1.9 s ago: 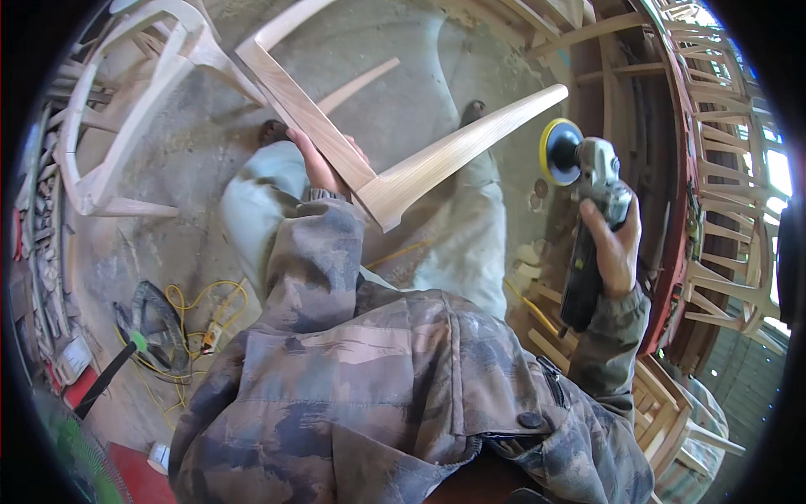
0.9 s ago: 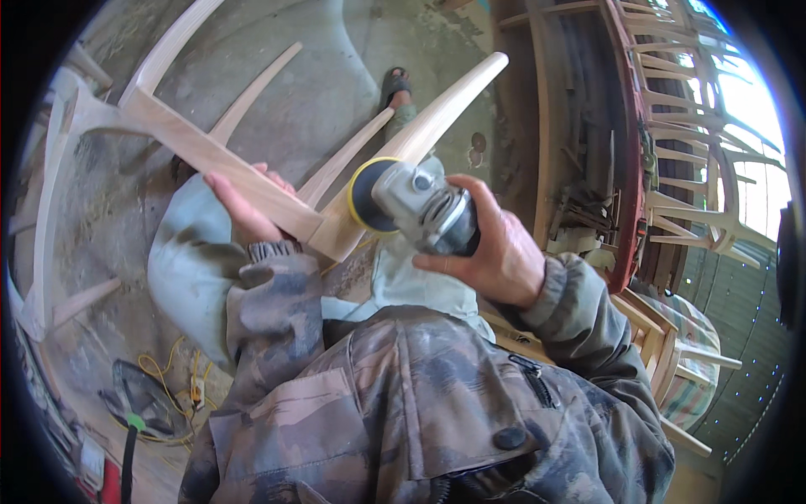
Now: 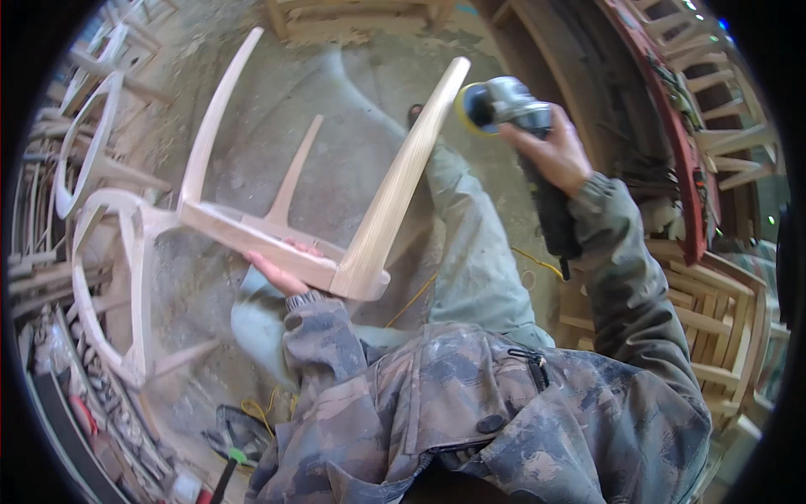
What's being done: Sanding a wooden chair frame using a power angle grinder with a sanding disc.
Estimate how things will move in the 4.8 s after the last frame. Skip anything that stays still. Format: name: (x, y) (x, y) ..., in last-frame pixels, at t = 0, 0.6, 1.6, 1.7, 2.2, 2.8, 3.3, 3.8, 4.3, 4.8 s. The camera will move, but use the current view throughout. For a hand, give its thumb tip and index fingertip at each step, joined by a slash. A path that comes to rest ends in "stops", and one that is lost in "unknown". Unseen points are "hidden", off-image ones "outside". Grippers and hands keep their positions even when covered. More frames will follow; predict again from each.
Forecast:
wooden chair frame: (296, 252) (275, 249) (248, 234) (249, 234) (265, 241) (266, 244) (262, 249) (266, 255) (298, 284) (334, 301)
angle grinder with sanding disc: (531, 139) (533, 202) (298, 286) (292, 294) (302, 213) (350, 102) (330, 81) (538, 196) (603, 209) (580, 211)
left hand: (241, 256)/(284, 243) (338, 263)/(315, 254) (265, 274)/(291, 233) (274, 273)/(306, 241) (274, 277)/(319, 253) (271, 286)/(316, 266) (265, 284)/(306, 264) (297, 261)/(284, 269) (265, 251)/(269, 258) (300, 256)/(297, 265)
right hand: (501, 136)/(524, 118) (527, 195)/(530, 172) (324, 325)/(289, 240) (318, 331)/(283, 247) (312, 264)/(306, 177) (326, 155)/(352, 83) (323, 122)/(339, 71) (551, 156)/(531, 162) (640, 163)/(602, 158) (617, 157)/(569, 159)

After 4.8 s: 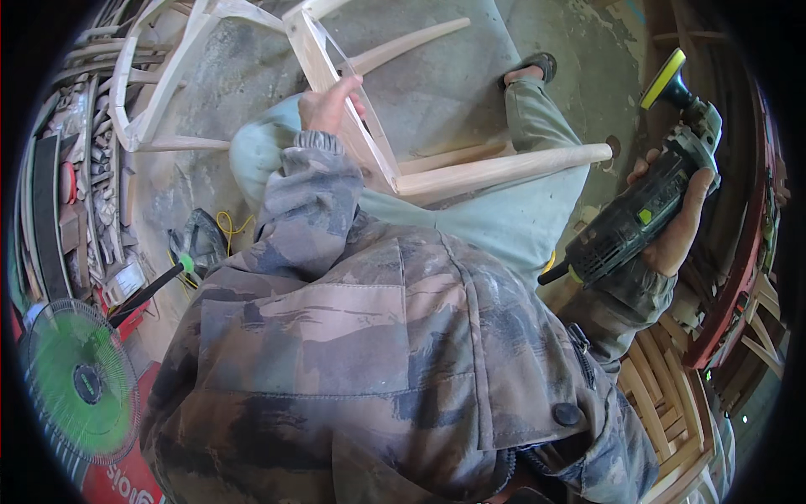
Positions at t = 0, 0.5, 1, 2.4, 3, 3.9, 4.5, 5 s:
wooden chair frame: (365, 139) (368, 140) (367, 132) (370, 99) (368, 102) (372, 110) (372, 107) (369, 99)
angle grinder with sanding disc: (649, 202) (657, 229) (653, 241) (473, 156) (536, 142) (475, 159) (585, 144) (478, 148)
left hand: (359, 78)/(350, 89) (430, 219)/(428, 181) (327, 21)/(330, 36) (352, 40)/(356, 57) (350, 46)/(351, 60) (365, 60)/(339, 61) (357, 49)/(343, 53) (346, 29)/(335, 39)
right hand: (709, 181)/(665, 150) (707, 209)/(668, 189) (702, 213)/(671, 197) (458, 176)/(498, 145) (515, 158)/(552, 132) (459, 176)/(499, 152) (552, 139)/(589, 135) (459, 170)/(500, 139)

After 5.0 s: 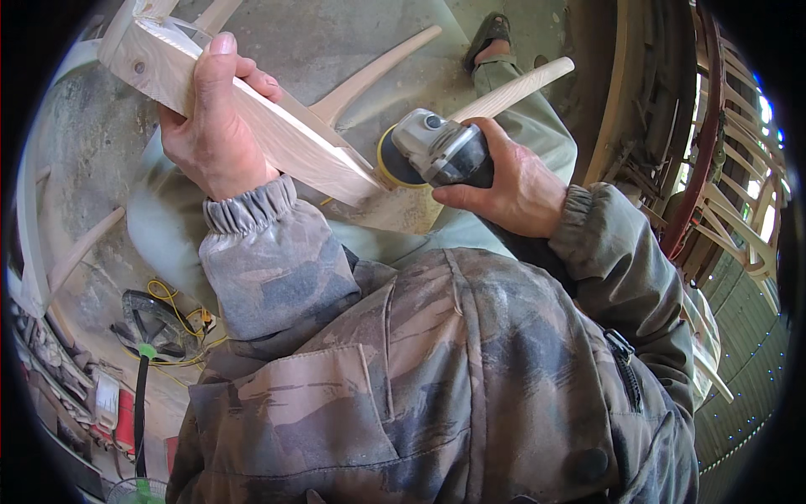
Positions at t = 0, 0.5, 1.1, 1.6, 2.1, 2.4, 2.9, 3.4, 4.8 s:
wooden chair frame: (302, 141) (306, 142) (307, 148) (313, 159) (267, 138) (274, 141) (266, 134) (303, 138) (305, 152)
angle grinder with sanding disc: (451, 154) (458, 155) (545, 120) (492, 126) (490, 144) (480, 157) (537, 131) (487, 129) (463, 137)
left hand: (233, 37)/(211, 52) (236, 37)/(212, 52) (236, 41)/(232, 60) (261, 57)/(225, 63) (300, 108)/(251, 94) (312, 117)/(264, 105) (301, 105)/(249, 91) (228, 21)/(214, 36) (203, 40)/(203, 57)
right hand: (442, 196)/(469, 130) (448, 196)/(477, 132) (524, 130)/(553, 104) (480, 156)/(507, 108) (438, 144)/(475, 107) (403, 165)/(446, 130) (477, 122)/(510, 103) (468, 154)/(501, 106) (461, 168)/(492, 117)

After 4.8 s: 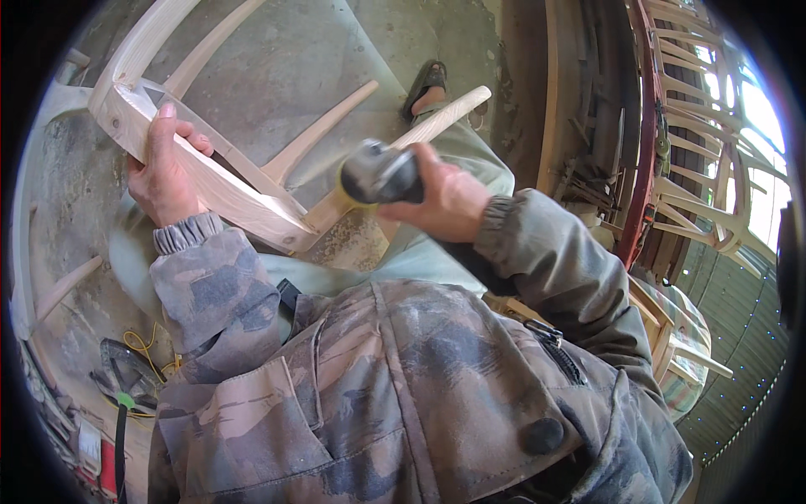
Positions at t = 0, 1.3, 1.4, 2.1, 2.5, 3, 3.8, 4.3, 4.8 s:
wooden chair frame: (252, 202) (251, 166) (251, 165) (254, 168) (250, 156) (212, 154) (220, 147) (228, 143) (232, 146)
angle grinder with sanding disc: (393, 179) (491, 134) (493, 133) (443, 142) (523, 168) (401, 172) (350, 163) (475, 100) (377, 150)
left hand: (170, 102)/(171, 116) (175, 43)/(166, 66) (176, 42)/(167, 66) (173, 47)/(172, 70) (190, 86)/(206, 87) (109, 85)/(140, 91) (121, 68)/(152, 76) (114, 76)/(146, 82) (144, 69)/(175, 77)
right hand: (392, 207)/(420, 157) (462, 132)/(498, 112) (460, 134)/(495, 113) (424, 164)/(456, 126) (513, 147)/(517, 129) (385, 223)/(426, 137) (339, 222)/(371, 121) (439, 119)/(486, 71) (363, 201)/(402, 112)

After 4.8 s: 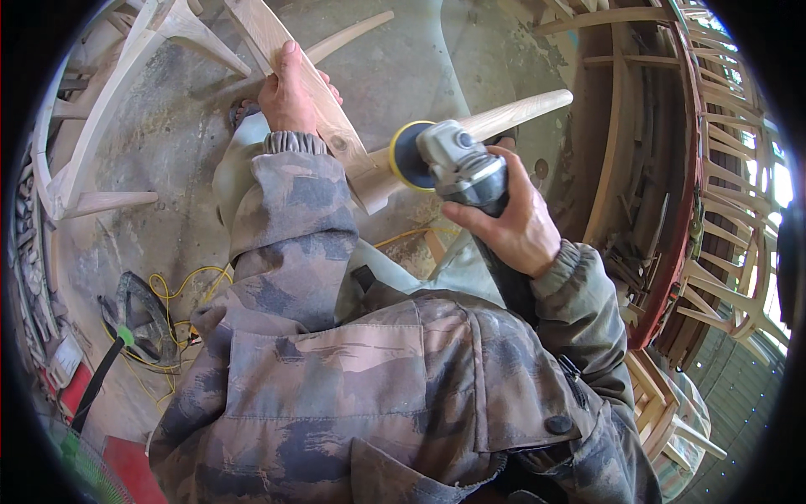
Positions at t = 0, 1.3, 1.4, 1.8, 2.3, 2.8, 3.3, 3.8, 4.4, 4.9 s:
wooden chair frame: (343, 139) (307, 119) (301, 116) (293, 115) (294, 110) (276, 107) (326, 141) (335, 147) (344, 149) (287, 156)
angle grinder with sanding disc: (469, 176) (447, 160) (419, 164) (450, 153) (506, 123) (490, 118) (474, 180) (553, 149) (565, 212) (559, 239)
left hand: (291, 41)/(307, 61) (249, 18)/(267, 39) (241, 18)/(260, 38) (232, 16)/(253, 37) (227, 14)/(249, 34) (210, 11)/(232, 30) (268, 47)/(290, 66) (283, 59)/(300, 77) (310, 78)/(320, 92) (248, 54)/(204, 55)
right hand: (451, 213)/(490, 153) (428, 200)/(481, 135) (403, 214)/(453, 138) (429, 197)/(481, 130) (474, 150)/(528, 109) (464, 155)/(517, 106) (460, 219)/(498, 161) (530, 158)/(561, 146) (599, 188)/(565, 180) (592, 225)/(572, 199)

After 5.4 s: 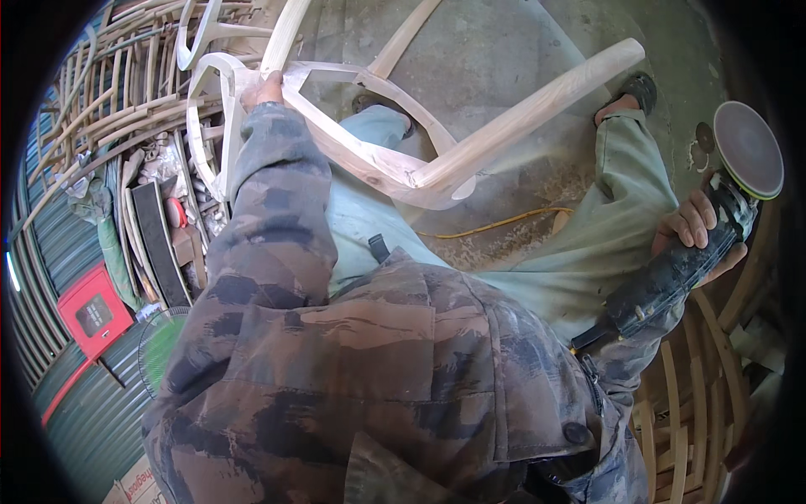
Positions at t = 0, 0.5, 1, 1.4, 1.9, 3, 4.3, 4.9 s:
wooden chair frame: (378, 164) (395, 203) (411, 198) (399, 169) (377, 128) (364, 133) (358, 123) (357, 135)
angle grinder with sanding disc: (686, 252) (689, 256) (687, 247) (679, 283) (598, 238) (484, 106) (478, 123) (534, 103)
left hand: (279, 77)/(263, 89) (310, 133)/(270, 135) (290, 102)/(335, 92) (287, 70)/(313, 67) (305, 97)/(346, 79) (315, 102)/(353, 83) (341, 145)/(385, 117) (308, 131)/(346, 99)
right hand: (738, 257)/(709, 176) (744, 260)/(714, 169) (743, 229)/(707, 169) (726, 267)/(688, 217) (605, 214)/(597, 212) (465, 116)/(498, 96) (468, 139)/(499, 119) (518, 115)/(549, 94)

